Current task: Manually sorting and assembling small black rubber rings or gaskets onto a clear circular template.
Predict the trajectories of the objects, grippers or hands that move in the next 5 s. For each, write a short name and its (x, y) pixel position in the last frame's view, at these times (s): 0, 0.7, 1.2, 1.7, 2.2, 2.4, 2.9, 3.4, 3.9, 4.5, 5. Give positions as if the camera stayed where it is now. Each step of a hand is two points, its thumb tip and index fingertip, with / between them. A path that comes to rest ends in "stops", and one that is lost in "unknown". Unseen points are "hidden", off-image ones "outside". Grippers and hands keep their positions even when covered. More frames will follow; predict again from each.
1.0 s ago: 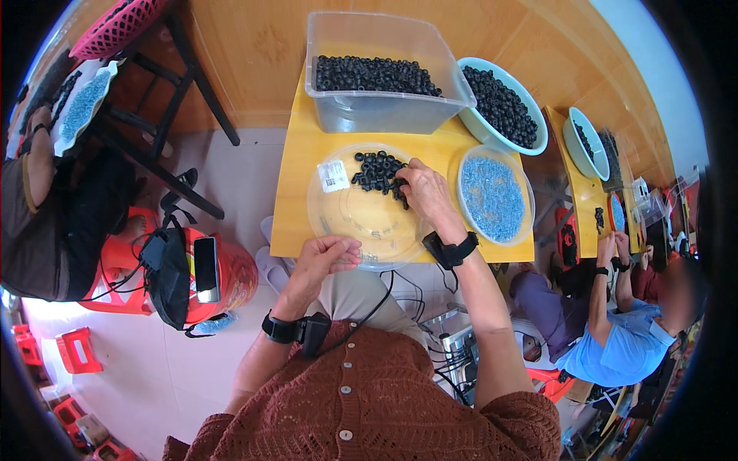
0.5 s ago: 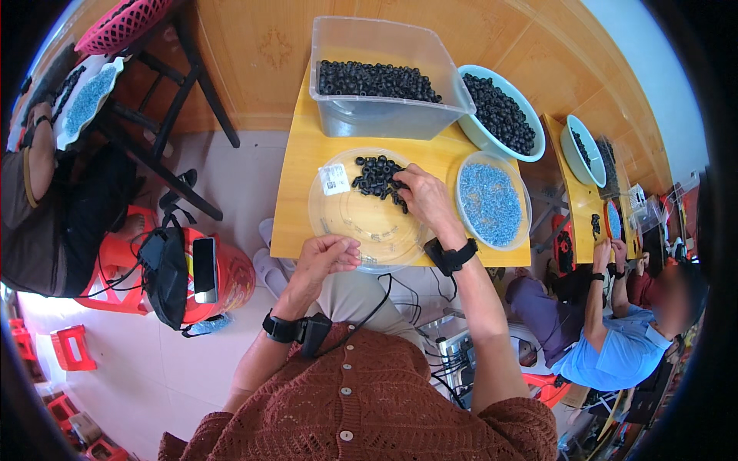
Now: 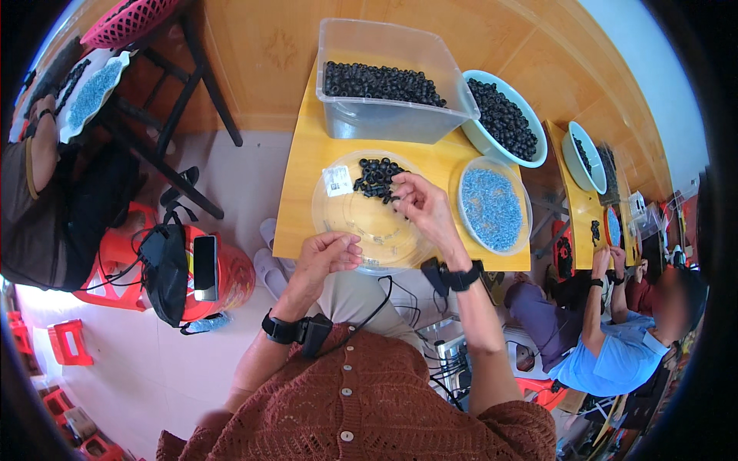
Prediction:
small black ring cap: (394, 198) (373, 244) (340, 233) (349, 242) (362, 249) (362, 250) (354, 245) (351, 247) (349, 247) (356, 244) (359, 245)
tiny metal insert: hidden hidden hidden hidden hidden hidden hidden hidden (396, 213) (369, 237) hidden
left hand: (347, 238)/(357, 241) (372, 252)/(370, 233) (336, 240)/(338, 226) (347, 246)/(349, 231) (361, 256)/(362, 241) (360, 257)/(361, 244) (347, 249)/(350, 237) (344, 252)/(348, 238) (342, 250)/(347, 239) (350, 247)/(353, 235) (356, 252)/(357, 239)
right hand: (399, 207)/(396, 186) (392, 243)/(395, 217) (420, 240)/(420, 232) (407, 231)/(406, 226) (378, 254)/(375, 247) (374, 261)/(373, 249) (411, 218)/(407, 208) (400, 212)/(396, 207) (401, 217)/(396, 208) (376, 241)/(370, 230) (373, 245)/(366, 239)

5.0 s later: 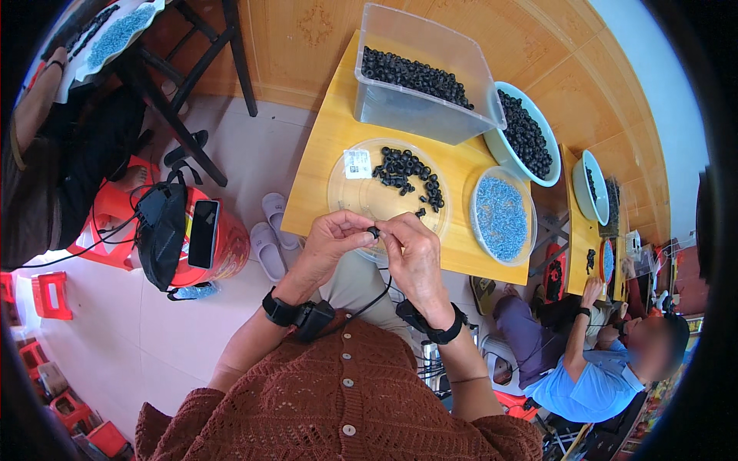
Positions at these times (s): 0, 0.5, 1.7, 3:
left hand: (368, 238)/(371, 225) (377, 233)/(380, 224) (357, 241)/(364, 246) unknown
right hand: (388, 233)/(382, 226) (393, 232)/(388, 225) (382, 263)/(380, 246) unknown

